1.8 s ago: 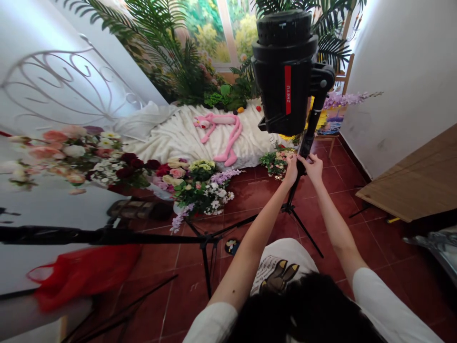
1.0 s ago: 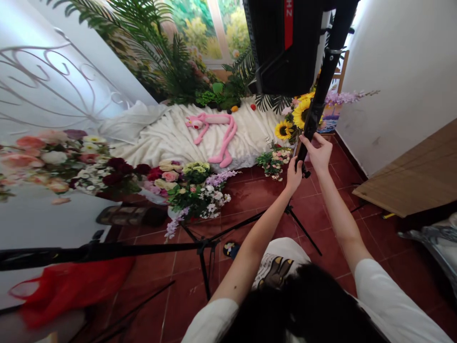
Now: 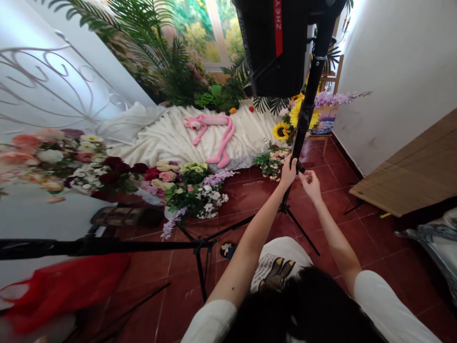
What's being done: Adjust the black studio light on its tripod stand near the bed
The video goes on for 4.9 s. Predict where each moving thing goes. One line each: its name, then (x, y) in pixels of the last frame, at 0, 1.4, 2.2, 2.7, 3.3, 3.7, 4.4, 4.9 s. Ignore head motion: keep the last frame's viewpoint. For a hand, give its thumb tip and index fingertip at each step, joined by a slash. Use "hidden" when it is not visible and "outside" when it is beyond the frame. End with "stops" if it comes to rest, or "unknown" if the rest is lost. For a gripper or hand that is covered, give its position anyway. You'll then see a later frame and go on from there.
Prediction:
black red-striped studio light on tripod stand: (307, 110) (306, 111) (306, 113) (305, 115) (304, 122) stops
black round-reflector studio light on tripod stand: (71, 248) (71, 248) (71, 248) (71, 248) (71, 248) (71, 248) outside outside
left hand: (295, 157)/(297, 155) (297, 157)/(298, 156) (296, 157)/(297, 156) (295, 159)/(296, 155) (289, 183)/(291, 182) (209, 214)/(215, 214) (82, 240)/(74, 244) (84, 240)/(80, 243)
right hand: (300, 173)/(304, 174) (297, 170)/(306, 177) (293, 169)/(307, 176) (296, 165)/(306, 177) (298, 167)/(301, 181) (250, 212)/(260, 217) (174, 243)/(185, 243) (60, 232)/(62, 231)

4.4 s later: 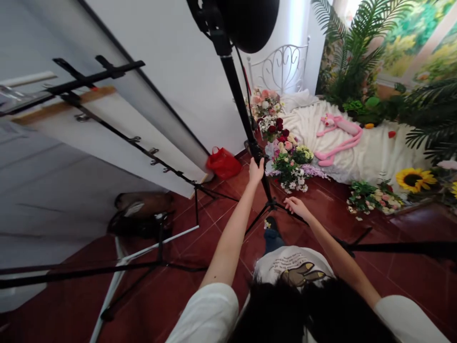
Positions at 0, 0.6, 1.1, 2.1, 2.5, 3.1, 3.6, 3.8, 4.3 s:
black round-reflector studio light on tripod stand: (241, 107) (239, 104) (238, 99) (236, 99) (234, 89) (228, 74) (232, 81) (234, 84) (235, 85)
left hand: (262, 160)/(258, 159) (263, 160)/(259, 160) (263, 161)/(259, 160) (256, 159)/(255, 157) (256, 154)/(254, 152) (252, 144)/(253, 144) stops
right hand: (284, 199)/(286, 204) (259, 150)/(260, 150) (265, 155)/(262, 153) (277, 192)/(277, 193) (284, 199)/(282, 200) (269, 163)/(269, 158) (262, 155)/(264, 159) (261, 154)/(265, 154) (267, 155)/(265, 157)

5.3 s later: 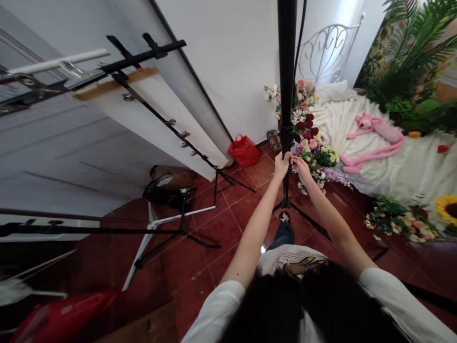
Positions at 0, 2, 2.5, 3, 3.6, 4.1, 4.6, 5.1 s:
black red-striped studio light on tripod stand: (436, 301) (436, 301) (436, 301) outside outside outside outside hidden
black round-reflector studio light on tripod stand: (286, 91) outside stops
left hand: (288, 151)/(290, 160) (305, 177)/(297, 171) outside outside outside outside outside outside
right hand: (294, 158)/(293, 159) (380, 277)/(379, 273) outside outside outside outside outside outside

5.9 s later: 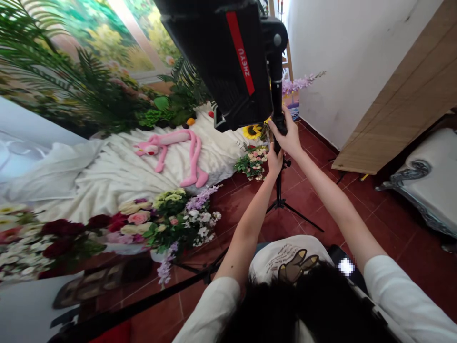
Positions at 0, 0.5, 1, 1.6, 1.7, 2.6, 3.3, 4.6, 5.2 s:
black red-striped studio light on tripod stand: (277, 105) (277, 120) (278, 123) (278, 125) (278, 124) hidden (278, 125) (277, 123) (277, 145)
right hand: (267, 121)/(273, 103) (269, 138)/(275, 122) (281, 154)/(283, 141) (289, 173)/(288, 163) (288, 172)/(289, 161) (290, 169)/(290, 160) (291, 164)/(289, 158) (284, 159)/(287, 163) (282, 163)/(281, 169)

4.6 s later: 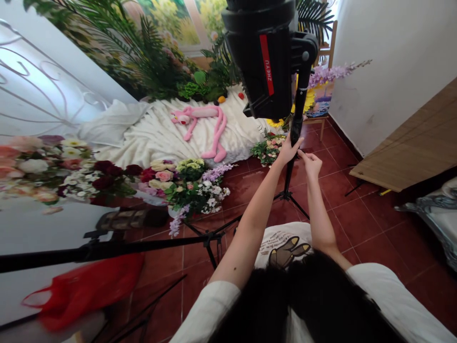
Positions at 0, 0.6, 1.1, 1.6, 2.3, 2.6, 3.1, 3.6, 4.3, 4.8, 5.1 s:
black red-striped studio light on tripod stand: (300, 107) (278, 171) stops
black round-reflector studio light on tripod stand: (71, 254) (71, 254) (71, 254) hidden hidden hidden outside outside hidden hidden hidden
left hand: (303, 138)/(299, 132) (283, 171)/(284, 171) (195, 220)/(199, 223) (18, 265)/(45, 251) (21, 265)/(68, 247) (22, 263)/(66, 248) (24, 261)/(67, 247) (23, 262)/(65, 249) (11, 269)/(62, 250) (14, 267)/(64, 252) (21, 263)/(54, 248)
right hand: (299, 149)/(301, 155) (296, 153)/(293, 160) (215, 191)/(222, 196) (135, 233)/(137, 234) (103, 226)/(87, 233) (94, 232)/(87, 234) (83, 237)/(76, 239) (103, 231)/(91, 233) (64, 233)/(52, 238) (135, 236)/(109, 241) outside

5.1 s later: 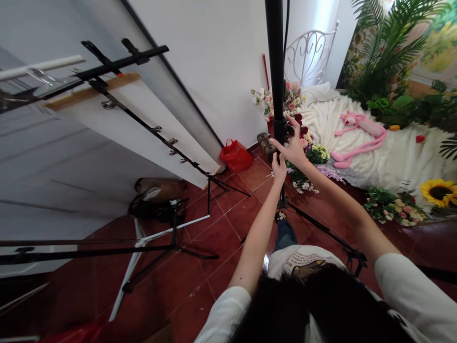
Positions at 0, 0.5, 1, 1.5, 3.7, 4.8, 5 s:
black round-reflector studio light on tripod stand: (278, 91) (280, 95) (280, 108) (278, 110) (281, 109) (261, 114) (261, 114)
left hand: (282, 153)/(283, 153) (282, 160)/(281, 156) (285, 167)/(281, 161) (285, 167)/(280, 161) (286, 168)/(281, 161) (340, 206)/(336, 207) (397, 221)/(396, 223)
right hand: (273, 140)/(279, 122) (269, 137)/(270, 130) (272, 152)/(276, 141) (290, 173)/(290, 157) (286, 150)/(291, 155) (392, 244)/(392, 245) (432, 267)/(431, 272)

